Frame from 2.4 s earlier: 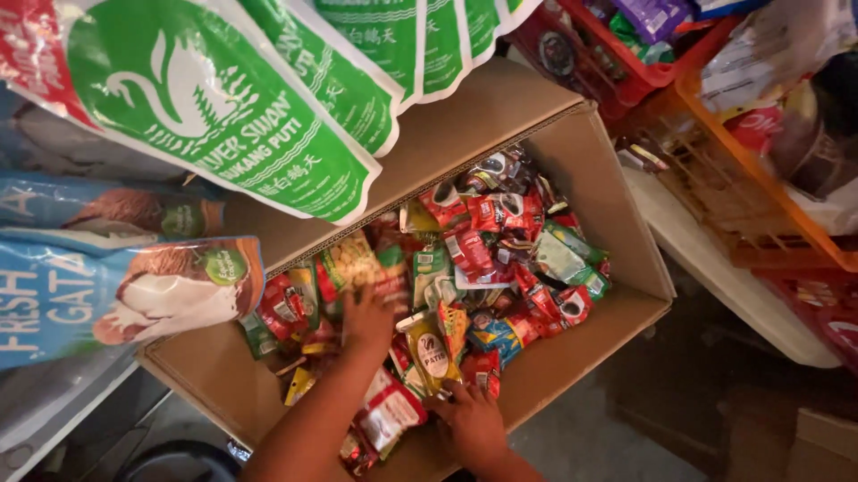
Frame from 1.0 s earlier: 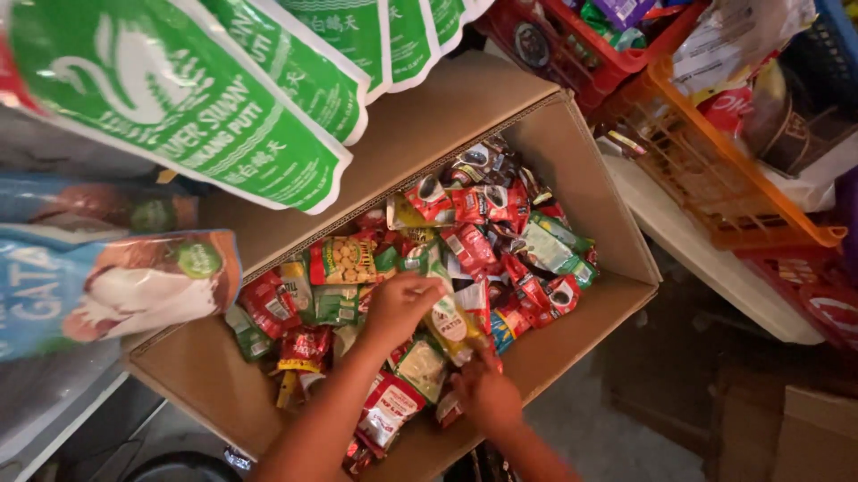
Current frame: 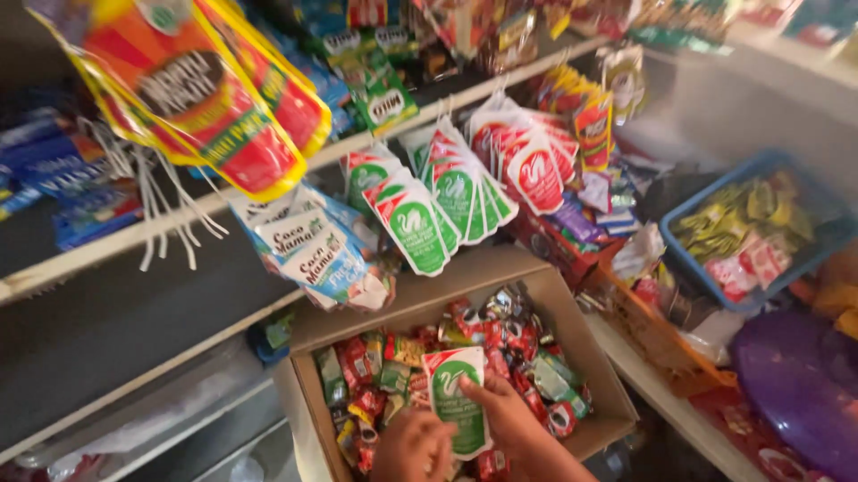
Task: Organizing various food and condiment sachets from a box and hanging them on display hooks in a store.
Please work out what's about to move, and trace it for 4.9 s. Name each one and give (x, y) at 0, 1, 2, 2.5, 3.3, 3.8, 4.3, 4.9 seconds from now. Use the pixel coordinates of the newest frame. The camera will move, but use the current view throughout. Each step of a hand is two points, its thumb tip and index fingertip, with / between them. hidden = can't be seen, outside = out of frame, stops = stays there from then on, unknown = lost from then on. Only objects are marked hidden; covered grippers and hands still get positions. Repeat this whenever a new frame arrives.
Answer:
green Silver Swan vinegar pouch: (457, 399) (432, 278) (444, 242) (439, 248) (415, 233) stops
red Silver Swan soy sauce pouch: hidden hidden hidden hidden hidden (410, 404) (409, 413) (412, 387)
left hand: (449, 439)/(449, 427) (422, 248)/(417, 237) (434, 192)/(432, 195) (424, 202)/(420, 200) (427, 345)/(431, 326) (407, 416)/(397, 417) (412, 421)/(406, 427) (397, 389)/(394, 381)
right hand: (465, 382)/(452, 380) (460, 237)/(453, 236) (450, 201)/(448, 199) (441, 207)/(439, 207) (470, 295)/(479, 285) (457, 428)/(456, 420) (469, 421)/(467, 418) (431, 430)/(422, 377)

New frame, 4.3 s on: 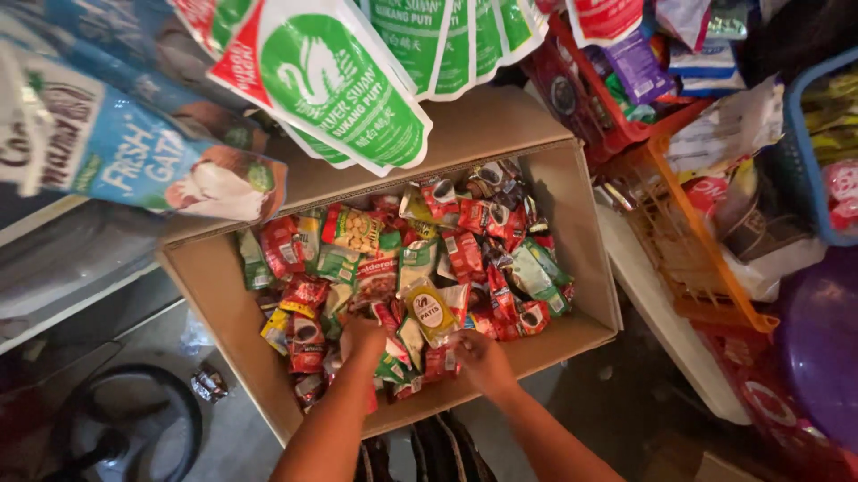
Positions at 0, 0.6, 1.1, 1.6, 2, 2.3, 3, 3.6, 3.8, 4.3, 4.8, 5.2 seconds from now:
red Silver Swan soy sauce pouch: (385, 321) (365, 347) (356, 400) outside outside (671, 386) (698, 206) (589, 124) (568, 98) (603, 84) (749, 0) outside
left hand: (388, 330)/(381, 332) (350, 335)/(348, 321) (294, 362)/(313, 358) outside outside/(380, 472) (624, 312)/(622, 277) (724, 142)/(698, 149) (593, 38)/(573, 35) (561, 12)/(548, 16) (608, 16)/(592, 22) outside outside
right hand: (453, 347)/(451, 341) (385, 414)/(377, 347) (382, 383)/(375, 375) outside/(389, 446) (647, 450)/(601, 376) outside/(799, 255) (700, 193)/(733, 148) (583, 65)/(577, 56) (558, 45)/(546, 43) (598, 37)/(585, 33) outside outside

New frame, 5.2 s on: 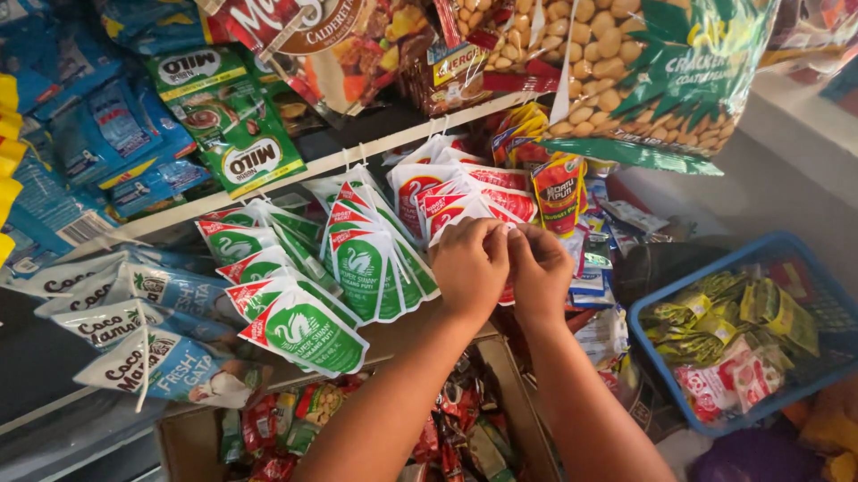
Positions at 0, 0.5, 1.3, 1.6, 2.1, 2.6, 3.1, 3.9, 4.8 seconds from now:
red Silver Swan soy sauce pouch: (507, 272) (499, 267) (466, 256) stops
red Silver Swan soy sauce pouch: hidden hidden hidden hidden (402, 470) outside outside (431, 469) (493, 318)
left hand: (503, 225)/(500, 229) (492, 223)/(489, 221) (475, 300)/(484, 284) (416, 394)/(423, 386) (379, 460)/(380, 450) (386, 441)/(379, 440) outside (353, 481)/(360, 453) (506, 319)/(504, 314)
right hand: (516, 232)/(515, 230) (503, 231)/(500, 228) (507, 267)/(515, 263) (460, 390)/(462, 384) outside outside outside (424, 462)/(409, 466) (535, 302)/(510, 292)

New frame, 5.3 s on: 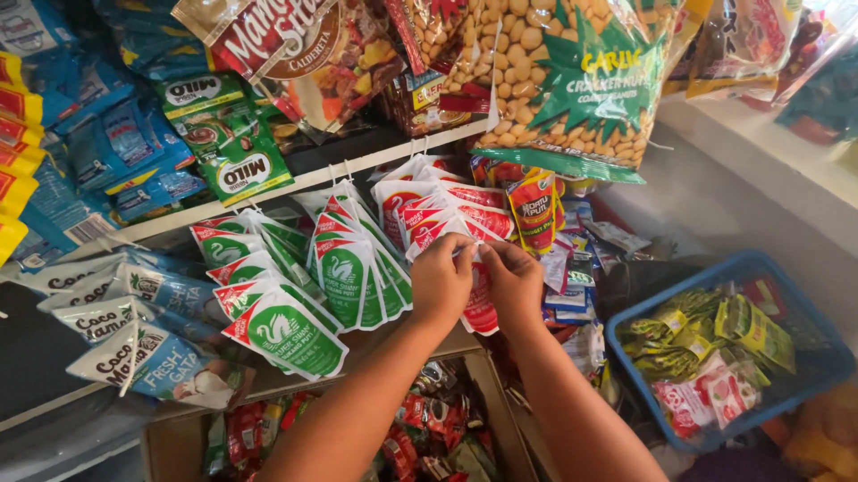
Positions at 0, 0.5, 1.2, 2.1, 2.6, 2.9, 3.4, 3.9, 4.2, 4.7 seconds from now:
red Silver Swan soy sauce pouch: (479, 295) (478, 293) (455, 271) (445, 257) stops
left hand: (473, 244)/(468, 243) (471, 243)/(465, 244) (444, 278)/(444, 246) outside outside outside (249, 428)/(244, 404) outside outside outside/(289, 476)
right hand: (485, 248)/(480, 247) (486, 250)/(483, 249) (460, 229)/(465, 224) (429, 449)/(440, 437) outside outside (362, 410)/(370, 389) outside/(341, 468) outside outside

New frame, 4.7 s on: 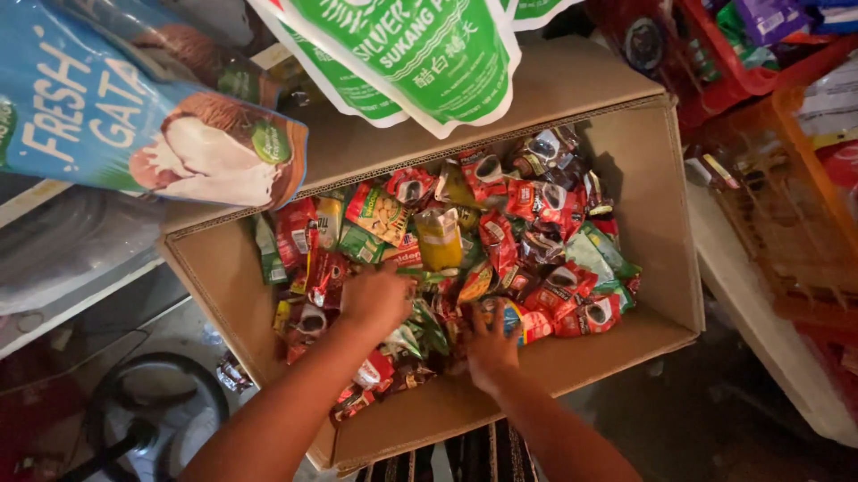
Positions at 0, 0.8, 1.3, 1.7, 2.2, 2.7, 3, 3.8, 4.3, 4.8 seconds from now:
wide red Silver Swan soy sauce pouch: hidden hidden hidden hidden hidden hidden (293, 209) (314, 217) (374, 315) (548, 251)
left hand: (403, 313)/(400, 298) (472, 313)/(461, 276) (492, 324)/(478, 267) (428, 305)/(398, 275) (366, 276)/(325, 258) (357, 234)/(316, 203) (370, 253)/(332, 227) (316, 234)/(304, 216) (346, 318)/(339, 305) (490, 356)/(495, 322)
right hand: (461, 363)/(461, 318) (585, 262)/(636, 241) (518, 293)/(529, 281) (472, 314)/(500, 264) (481, 280)/(508, 237) (439, 330)/(442, 297) (409, 288)/(412, 250) (379, 309)/(359, 273) (425, 317)/(429, 326) (617, 194)/(609, 196)

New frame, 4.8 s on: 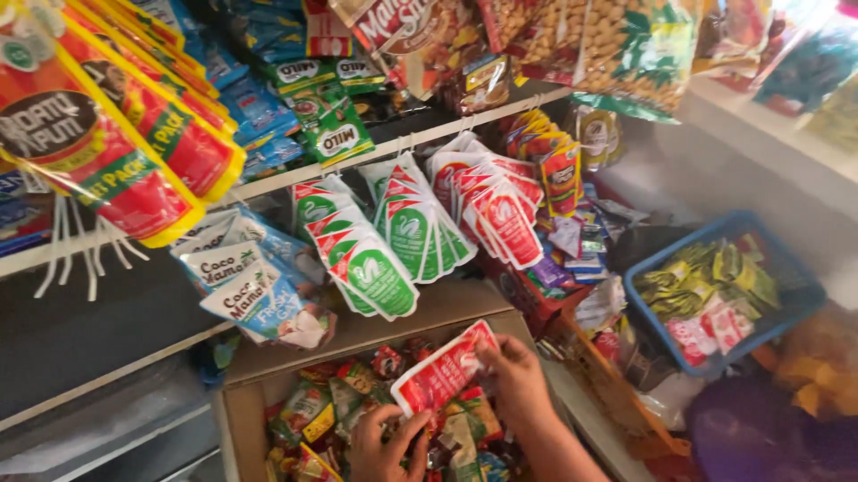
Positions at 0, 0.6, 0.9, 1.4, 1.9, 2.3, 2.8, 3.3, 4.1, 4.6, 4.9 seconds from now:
wide red Silver Swan soy sauce pouch: (445, 371) (550, 329) (551, 306) (567, 267) (556, 245) (548, 241) (536, 244) (526, 234) (517, 225) stops
yellow and red Datu Puti pouch: (276, 465) (276, 465) (276, 465) (276, 465) (276, 465) (276, 465) (276, 465) (276, 465) (276, 465) (328, 470) outside
left hand: (422, 441)/(423, 414) (546, 292)/(540, 293) (539, 274)/(537, 277) (556, 254)/(547, 248) (552, 216)/(542, 217) (540, 202)/(535, 201) (527, 197)/(523, 199) (513, 204)/(513, 190) (456, 368)/(456, 357) (330, 463)/(326, 438) (325, 474)/(310, 448)
right hand: (483, 348)/(481, 349) (566, 299)/(563, 294) (583, 286)/(577, 283) (576, 243)/(573, 241) (554, 215)/(553, 213) (548, 206)/(546, 205) (535, 207)/(530, 207) (522, 197)/(523, 202) (475, 336)/(475, 332) (368, 466)/(368, 460) outside

